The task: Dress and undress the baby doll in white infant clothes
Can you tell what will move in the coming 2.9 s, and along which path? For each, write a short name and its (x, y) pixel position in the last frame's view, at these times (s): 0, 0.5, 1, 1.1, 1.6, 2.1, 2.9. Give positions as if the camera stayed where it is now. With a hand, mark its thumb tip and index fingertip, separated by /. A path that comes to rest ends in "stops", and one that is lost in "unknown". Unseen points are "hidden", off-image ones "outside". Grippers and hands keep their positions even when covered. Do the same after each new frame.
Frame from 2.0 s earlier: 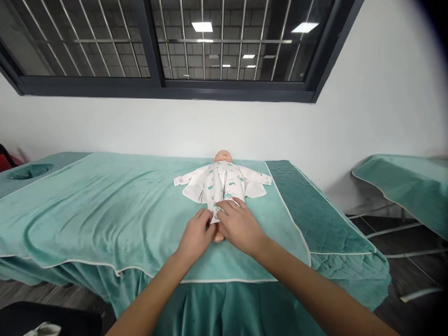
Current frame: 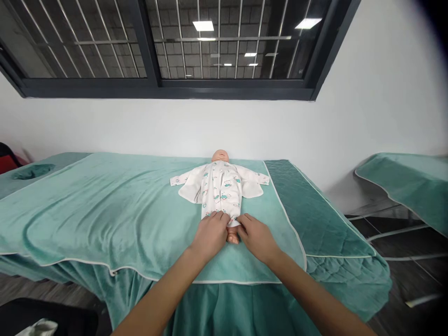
white printed infant pants: (222, 192) (222, 198) (221, 197) (221, 197) (222, 200) stops
left hand: (222, 226)/(228, 226) (227, 235)/(230, 235) (215, 247)/(214, 233) (212, 244)/(213, 236) (208, 242)/(206, 243) (199, 211)/(201, 202) (207, 187)/(211, 176)
right hand: (241, 225)/(239, 229) (249, 240)/(249, 245) (230, 236)/(225, 232) (223, 236)/(219, 231) (218, 242)/(213, 242) (244, 204)/(238, 194) (235, 200)/(229, 195)

